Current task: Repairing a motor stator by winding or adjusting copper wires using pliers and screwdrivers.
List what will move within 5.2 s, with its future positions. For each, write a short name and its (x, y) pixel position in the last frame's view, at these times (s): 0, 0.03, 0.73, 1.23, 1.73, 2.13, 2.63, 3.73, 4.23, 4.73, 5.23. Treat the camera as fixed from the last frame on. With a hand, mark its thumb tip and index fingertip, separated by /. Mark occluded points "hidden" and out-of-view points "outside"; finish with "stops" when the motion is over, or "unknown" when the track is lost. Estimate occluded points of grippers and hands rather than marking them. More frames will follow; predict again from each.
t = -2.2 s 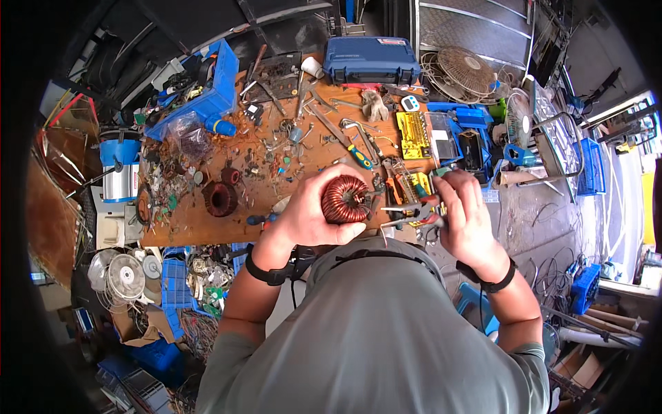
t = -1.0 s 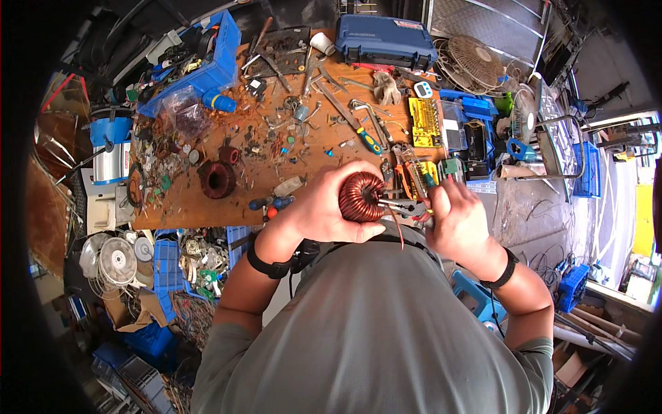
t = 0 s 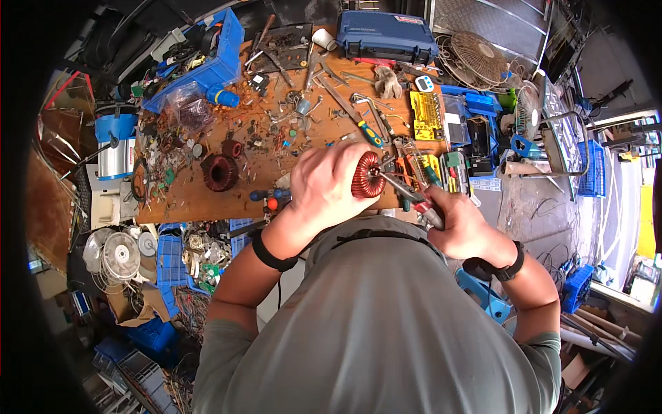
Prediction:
copper-wound toroidal coil: (367, 176) (368, 175) (366, 173) (376, 183) (374, 163) (366, 154) (374, 157) (389, 165) (381, 165) (378, 168) (376, 159)
red and gray needle-nose pliers: (414, 198) (415, 199) (413, 188) (428, 187) (423, 173) (411, 170) (445, 172) (439, 180) (449, 186) (426, 196) (417, 188)
left hand: (372, 180)/(366, 151) (372, 178)/(367, 150) (370, 182)/(365, 150) (378, 193)/(378, 159) (378, 170)/(369, 141) (370, 164)/(360, 136) (382, 161)/(367, 130) (391, 170)/(383, 143) (385, 170)/(373, 143) (382, 170)/(371, 144) (375, 162)/(366, 138)
right hand: (436, 221)/(427, 200) (433, 228)/(422, 207) (433, 195)/(443, 178) (448, 186)/(463, 174) (456, 181)/(462, 175) (446, 184)/(449, 175) (471, 183)/(476, 146) (459, 198)/(464, 181) (477, 203)/(483, 181) (448, 217)/(459, 206) (433, 212)/(450, 203)

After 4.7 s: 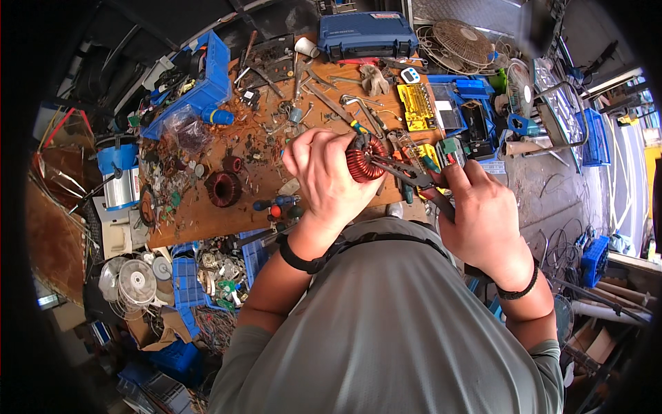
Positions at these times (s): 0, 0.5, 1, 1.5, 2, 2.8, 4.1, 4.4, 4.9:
copper-wound toroidal coil: (365, 158) (362, 151) (370, 153) (375, 177) (375, 159) (378, 165) (392, 188) (392, 180) (393, 178)
red and gray needle-nose pliers: (416, 179) (407, 173) (419, 162) (426, 182) (417, 172) (421, 171) (441, 186) stops
left hand: (371, 161)/(354, 135) (363, 155)/(348, 131) (380, 164)/(361, 138) (390, 193)/(372, 154) (391, 176)/(375, 154) (393, 189)/(385, 161) (400, 217)/(408, 185) (397, 202)/(396, 162) (396, 202)/(395, 166)
right hand: (441, 197)/(451, 185) (426, 194)/(442, 183) (441, 191)/(443, 180) (447, 222)/(437, 202) (438, 181)/(446, 173) (440, 177)/(451, 166) (473, 183)/(473, 170) (468, 199)/(468, 181) (463, 185)/(466, 170)

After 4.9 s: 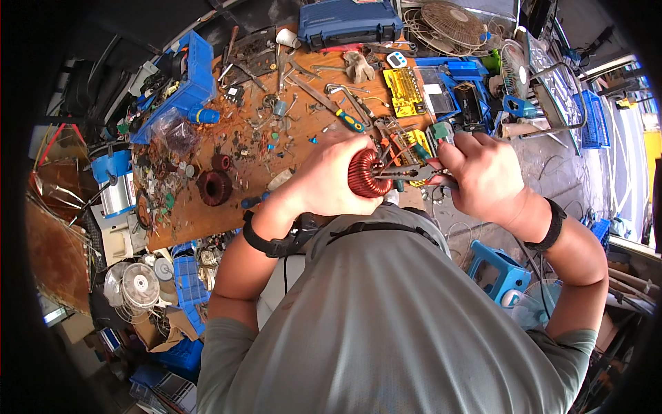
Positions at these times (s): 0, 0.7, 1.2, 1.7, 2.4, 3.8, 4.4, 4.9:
copper-wound toroidal coil: (369, 173) (367, 182) (373, 180) (374, 184) (380, 186) (375, 182) (365, 181) (322, 162)
red and gray needle-nose pliers: (420, 175) (424, 175) (431, 176) (426, 185) (426, 187) (422, 192) (411, 180) (411, 176)
left hand: (374, 197)/(370, 160) (375, 216)/(378, 174) (382, 208)/(384, 177) (380, 216)/(378, 181) (386, 200)/(382, 172) (379, 190)/(378, 162) (369, 210)/(371, 185) (329, 168)/(316, 144)
right hand: (446, 176)/(449, 160) (451, 166)/(458, 152) (464, 168)/(464, 157) (462, 176)/(462, 165) (451, 195)/(452, 181) (450, 212)/(436, 198) (431, 188)/(427, 173) (434, 206)/(416, 192)

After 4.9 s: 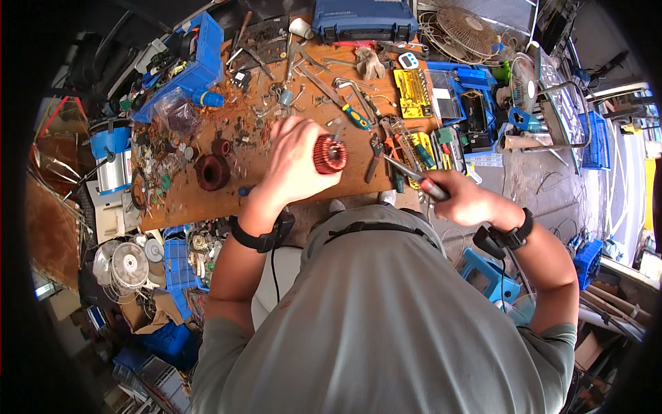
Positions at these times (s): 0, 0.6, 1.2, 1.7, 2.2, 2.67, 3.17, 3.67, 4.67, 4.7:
copper-wound toroidal coil: (329, 154) (292, 220) (301, 222) (309, 236) (312, 221) (306, 200) (318, 182) (335, 174) stops
red and gray needle-nose pliers: (417, 178) (347, 146) (344, 144) (325, 148) (362, 132) (363, 149) stops
left hand: (335, 161)/(325, 135) (305, 228)/(284, 208) (312, 232)/(294, 209) (319, 245)/(302, 225) (322, 233)/(306, 214) (299, 193)/(312, 187) (314, 178)/(322, 168) (339, 183)/(331, 163) stops
right hand: (436, 210)/(420, 194) (361, 151)/(364, 150) (353, 156)/(357, 151) (338, 153)/(339, 145) (352, 145)/(363, 147) (363, 161)/(371, 152) (358, 196)/(352, 191) (385, 190)/(392, 178) (425, 168)/(434, 161) (425, 171)/(433, 167)

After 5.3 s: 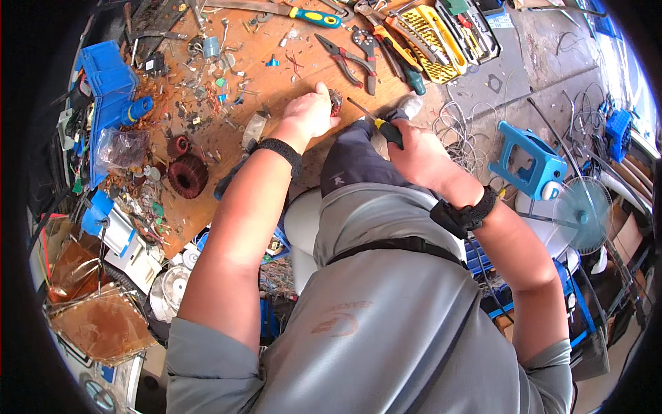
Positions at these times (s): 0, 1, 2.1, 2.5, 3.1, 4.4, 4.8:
copper-wound toroidal coil: (333, 102) (342, 107) stops
green and yellow screwdriver: (381, 124) (361, 118) (374, 117) (364, 117) (354, 134) (379, 117) (385, 127)
left hand: (335, 120)/(317, 95) (345, 119)/(327, 101) (341, 116)/(328, 100) (342, 118)/(327, 101) (336, 117)/(325, 98) (340, 114)/(331, 99) (342, 117)/(332, 98)
right hand: (394, 145)/(398, 132) (371, 152)/(372, 137) (389, 140)/(388, 131) (379, 143)/(379, 136) (354, 162)/(357, 127) (383, 152)/(386, 125) (397, 149)/(388, 121)

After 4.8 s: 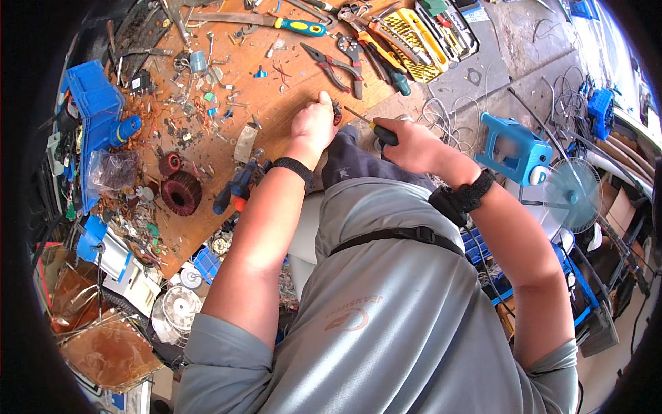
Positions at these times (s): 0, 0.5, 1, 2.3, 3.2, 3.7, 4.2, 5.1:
green and yellow screwdriver: (376, 128) (368, 123) (429, 16) (435, 44) stops
orange-handled cutting pliers: (372, 42) (372, 42) (372, 42) (377, 141) (366, 136) (365, 136) (373, 140) (378, 134)
left hand: (331, 122)/(320, 105) (333, 122)/(321, 106) (332, 128)/(320, 108) (313, 126)/(322, 106) (317, 123)/(327, 104) (318, 122)/(326, 104) (321, 123)/(327, 103) (327, 127)/(328, 104)
right hand: (389, 149)/(378, 123) (383, 142)/(374, 123) (434, 51)/(430, 26) (391, 160)/(397, 140) (382, 153)/(389, 133) (381, 151)/(389, 130) (385, 152)/(391, 132) (395, 149)/(399, 128)

